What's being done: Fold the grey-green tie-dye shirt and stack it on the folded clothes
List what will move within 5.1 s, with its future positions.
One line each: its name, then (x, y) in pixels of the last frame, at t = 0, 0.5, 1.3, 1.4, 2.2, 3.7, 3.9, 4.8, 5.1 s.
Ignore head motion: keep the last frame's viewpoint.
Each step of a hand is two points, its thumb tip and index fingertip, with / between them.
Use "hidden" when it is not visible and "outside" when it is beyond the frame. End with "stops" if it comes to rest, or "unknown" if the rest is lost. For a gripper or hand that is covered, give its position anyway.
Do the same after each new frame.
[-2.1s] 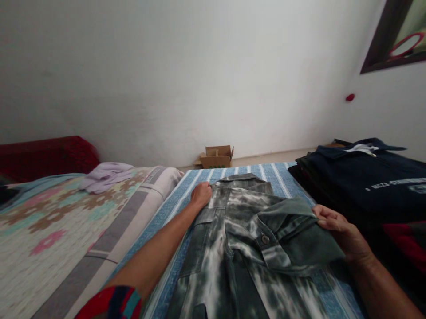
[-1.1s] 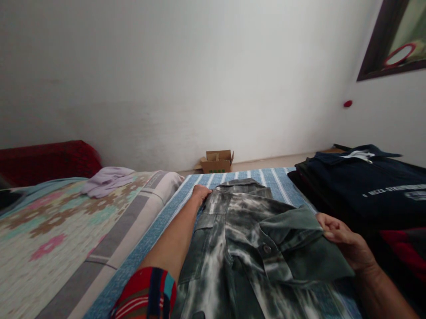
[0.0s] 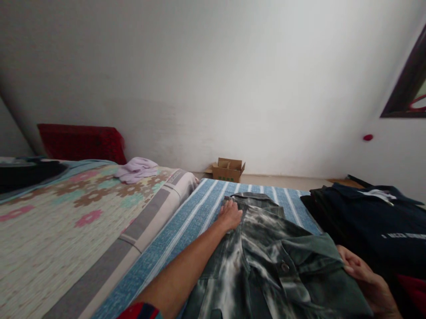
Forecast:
grey-green tie-dye shirt: (258, 257) (259, 254) (259, 256) (259, 258) (262, 272) (258, 271) (260, 273) (266, 272) (263, 270)
left hand: (240, 210)/(236, 207) (249, 211)/(239, 202) (251, 210)/(242, 200) (251, 210)/(242, 200) (258, 216)/(250, 207) (267, 230)/(258, 215) (269, 231)/(258, 215) unknown
right hand: (348, 267)/(347, 266) (356, 270)/(354, 269) (355, 269)/(352, 268) (353, 268)/(352, 267) (347, 260)/(346, 258) (289, 241)/(302, 253) (372, 256)/(388, 278) (407, 295)/(389, 282) (294, 298)/(285, 293)

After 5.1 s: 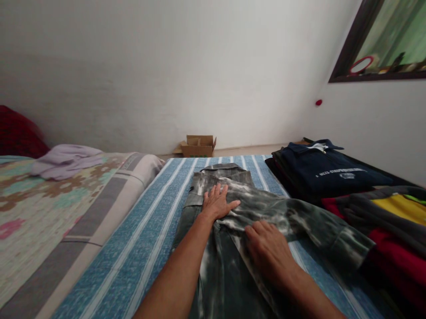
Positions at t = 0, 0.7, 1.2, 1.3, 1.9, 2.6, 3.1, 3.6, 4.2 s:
grey-green tie-dye shirt: (230, 229) (226, 231) (227, 231) (227, 231) (226, 231) (228, 230) (230, 233) (231, 238) (232, 239)
right hand: (254, 240)/(247, 239) (242, 234)/(237, 238) (242, 239)/(235, 242) (240, 239)/(234, 242) (239, 239)/(231, 235) (233, 237)/(227, 226) (287, 229)/(281, 230) (343, 258)/(349, 259) (333, 245)/(328, 248)

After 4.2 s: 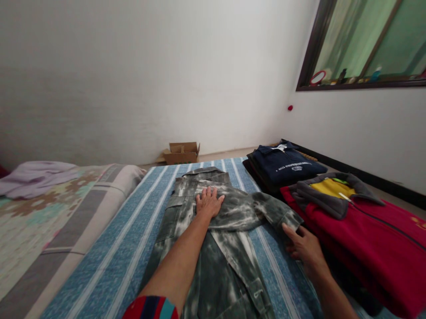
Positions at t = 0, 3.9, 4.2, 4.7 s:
grey-green tie-dye shirt: (210, 233) (210, 239) (210, 237) (210, 242)
right hand: (284, 222)/(285, 228) (224, 236)/(218, 223) (238, 229)/(228, 223) (237, 235)/(234, 227)

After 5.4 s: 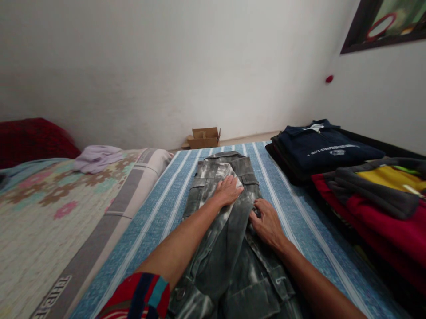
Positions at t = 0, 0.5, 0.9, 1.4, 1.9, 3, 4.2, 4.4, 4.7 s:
left hand: (242, 188)/(237, 180) (243, 188)/(237, 179) (243, 190)/(240, 183) (238, 231)/(240, 225) (234, 224)/(236, 227) (245, 192)/(238, 188) (248, 195)/(238, 185) stops
right hand: (250, 210)/(250, 212) (252, 210)/(251, 212) (254, 212)/(251, 210) (254, 214)/(252, 212) (252, 215)/(252, 215) (256, 215)/(256, 216) (261, 222)/(259, 225) (268, 223)/(265, 228) (248, 219)/(241, 207)

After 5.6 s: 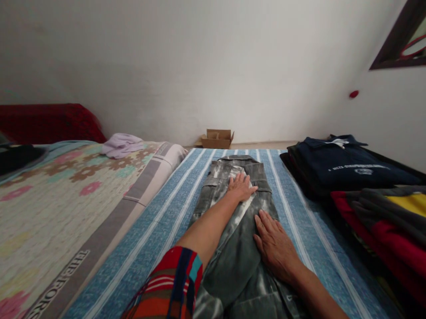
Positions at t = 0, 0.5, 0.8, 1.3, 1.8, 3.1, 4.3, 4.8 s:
grey-green tie-dye shirt: (240, 223) (241, 230) (241, 238) (240, 242) (241, 243) (237, 243) hidden (235, 251)
left hand: (257, 187)/(248, 176) (257, 185)/(248, 178) (241, 238)/(237, 225) (238, 302)/(228, 253) stops
right hand: (254, 235)/(254, 217) (255, 235)/(255, 217) (256, 235)/(256, 217) (256, 236)/(257, 217) (256, 236)/(257, 217) (217, 234)/(227, 209) unknown

